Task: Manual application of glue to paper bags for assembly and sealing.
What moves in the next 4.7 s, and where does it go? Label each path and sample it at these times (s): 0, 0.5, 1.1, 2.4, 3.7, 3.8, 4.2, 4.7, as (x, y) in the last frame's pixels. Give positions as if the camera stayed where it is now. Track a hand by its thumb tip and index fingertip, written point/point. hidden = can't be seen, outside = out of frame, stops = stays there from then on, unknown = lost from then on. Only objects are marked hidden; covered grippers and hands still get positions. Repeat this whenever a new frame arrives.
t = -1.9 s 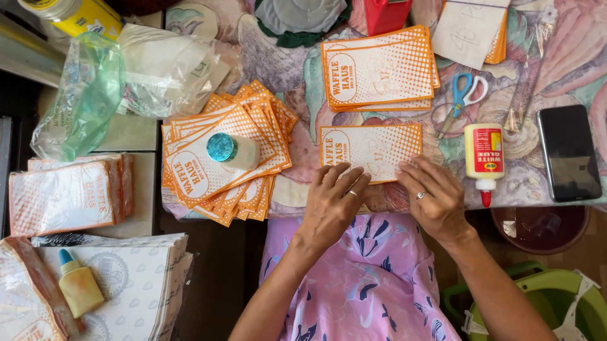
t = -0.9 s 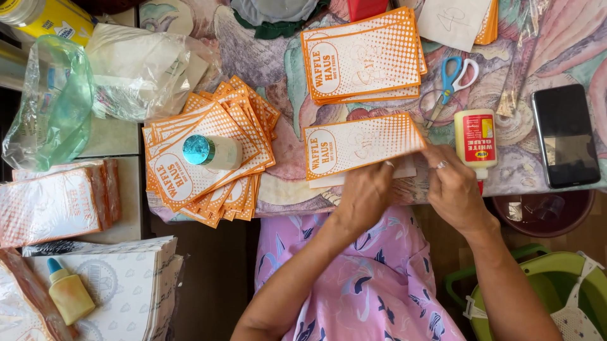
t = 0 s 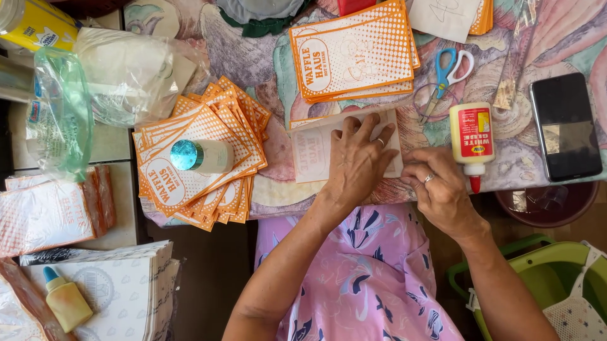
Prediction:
white glue bottle with red nozzle: (471, 138) (471, 138) (471, 138) (448, 105) (459, 156) (451, 159) (387, 172) (396, 159)
orange and white Waffle Haus paper bag: (345, 144) (343, 129) (343, 127) (343, 135) (342, 133) (342, 131) (335, 130) (330, 128)
left hand: (398, 148)/(395, 129) (391, 181)/(391, 130) (389, 183)/(390, 130) (384, 181)/(368, 117) (379, 172)/(368, 120) (366, 173)/(365, 120) (358, 134)/(361, 139) (341, 116)/(361, 126)
right hand: (404, 175)/(406, 177) (403, 162)/(405, 156) (400, 180)/(404, 158) (437, 114)/(468, 102) (453, 165)/(482, 152) (446, 168)/(475, 156) (383, 185)/(406, 170) (400, 167)/(423, 148)

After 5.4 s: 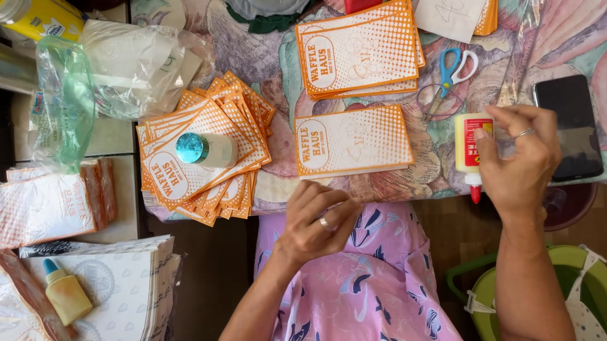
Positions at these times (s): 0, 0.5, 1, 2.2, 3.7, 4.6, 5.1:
left hand: (363, 204)/(357, 206) (319, 178)/(321, 174) stops
right hand: (485, 131)/(490, 108) (404, 165)/(396, 165) (403, 165)/(397, 166) (405, 162)/(398, 162) (394, 168)/(395, 118) (403, 161)/(394, 123) (398, 151)/(394, 118)

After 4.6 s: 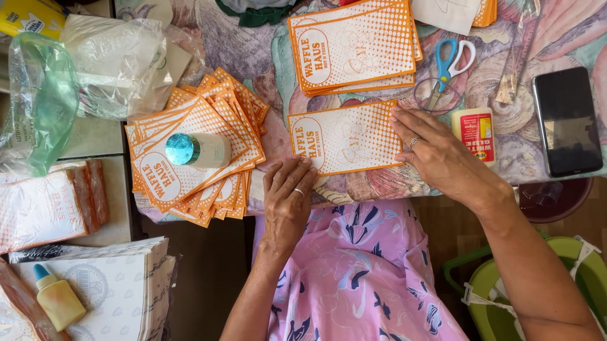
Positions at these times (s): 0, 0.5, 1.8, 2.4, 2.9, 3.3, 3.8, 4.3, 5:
small bottle with shiny teal cap: (197, 150) (197, 150) (197, 150) (197, 150) (67, 198) (167, 147) stops
orange and white Waffle Haus paper bag: (346, 138) (347, 140) (345, 141) (336, 176) (210, 145) (197, 149) stops
orange and white Waffle Haus paper bag: (352, 45) (352, 45) (352, 45) (352, 45) (352, 45) (352, 45) (351, 112) (349, 136) (355, 136)
left hand: (313, 178)/(315, 172) (313, 179)/(317, 173) (299, 140)/(281, 118) (269, 170)/(227, 184) (89, 184)/outside (188, 146)/(112, 152) (294, 166)/(294, 167) (336, 164)/(340, 166) (404, 212)/(408, 198)
right hand: (400, 158)/(390, 120) (395, 149)/(391, 116) (389, 165)/(383, 105) (353, 201)/(331, 191) (255, 175)/(220, 165) (303, 105)/(281, 99) (386, 140)/(368, 136) (431, 155)/(410, 138) (422, 155)/(388, 134)

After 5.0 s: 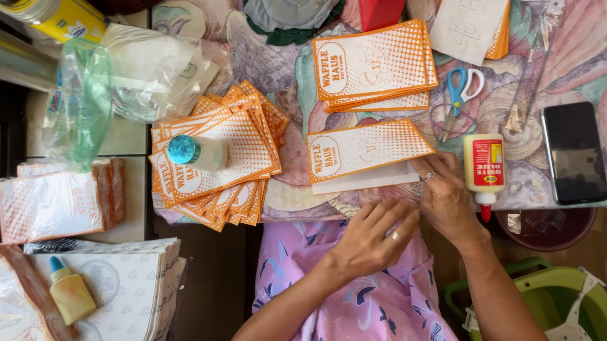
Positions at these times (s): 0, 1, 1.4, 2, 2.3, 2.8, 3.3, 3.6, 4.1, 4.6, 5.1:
white glue bottle with red nozzle: (484, 168) (485, 133) (467, 134) (473, 149) (476, 166) (409, 182) (423, 169) (488, 157) stops
orange and white Waffle Haus paper bag: (369, 152) (359, 133) (359, 132) (357, 134) (360, 132) (360, 131) (358, 128) (357, 131) (361, 136) (370, 157) (364, 157)
left hand: (417, 228)/(421, 215) (398, 166)/(387, 120) (404, 174)/(387, 120) (403, 175)/(387, 123) (404, 175)/(387, 121) (389, 138)/(389, 138) (382, 129)/(381, 150) (392, 137)/(391, 122) (403, 145)/(381, 88) (383, 190)/(368, 171) (328, 193)/(339, 185)
right hand: (434, 175)/(403, 153) (473, 142)/(510, 124) (453, 141)/(485, 129) (461, 157)/(492, 142) (463, 174)/(484, 166) (401, 195)/(426, 181) (426, 176)/(447, 158) (487, 150)/(496, 140) (488, 153)/(508, 137) (483, 151)/(491, 141) (425, 175)/(417, 173)

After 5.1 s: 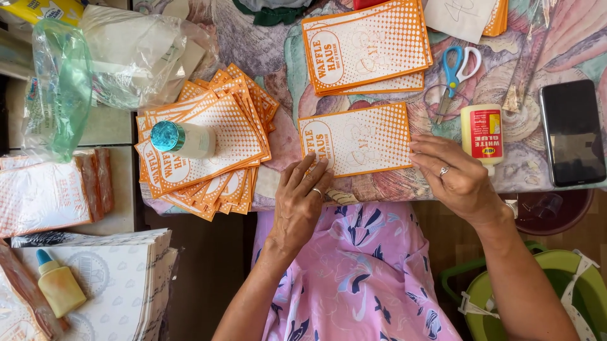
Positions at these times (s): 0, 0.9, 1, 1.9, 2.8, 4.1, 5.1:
small bottle with shiny teal cap: (182, 139) (182, 139) (182, 139) (182, 139) (182, 139) (182, 139) (168, 143)
orange and white Waffle Haus paper bag: (355, 141) (352, 141) (353, 141) (354, 142) (354, 142) (357, 143) (328, 148)
left hand: (319, 181)/(331, 171) (324, 178)/(329, 173) (324, 178)/(328, 173) (324, 178)/(333, 170) (327, 178)/(332, 172) (300, 151)/(305, 116) (186, 141)/(114, 140)
right hand: (418, 159)/(411, 157) (414, 157)/(403, 154) (409, 158)/(403, 155) (411, 156)/(402, 154) (410, 162)/(405, 158) (412, 162)/(398, 109) (381, 158)/(344, 148)

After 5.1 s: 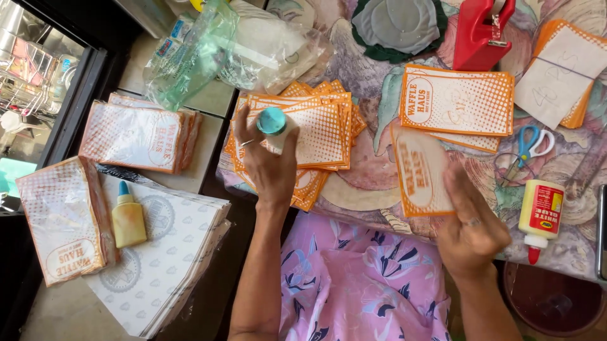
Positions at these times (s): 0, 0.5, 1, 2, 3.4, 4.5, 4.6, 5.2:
white glue bottle with red nozzle: (542, 214) (542, 214) (542, 214) (542, 214) (570, 202) (538, 184) (537, 196) (518, 226)
orange and white Waffle Haus paper bag: (427, 174) (303, 135) stops
orange and white Waffle Haus paper bag: (457, 100) (457, 100) (452, 120) (436, 180) (427, 164) (422, 172) stops
left hand: (296, 130)/(247, 109) (297, 128)/(242, 108) (320, 153)/(292, 148) (427, 200)/(422, 199) (454, 198)/(462, 159) (458, 207)/(455, 161) (458, 208)/(456, 161) (448, 190)/(454, 166)
right hand: (473, 197)/(454, 178) (322, 150)/(317, 135) (473, 150)/(460, 142) (503, 226)/(483, 209) (569, 213)/(581, 204) (525, 190)/(558, 190) (526, 201)/(558, 197) (511, 231)/(539, 228)

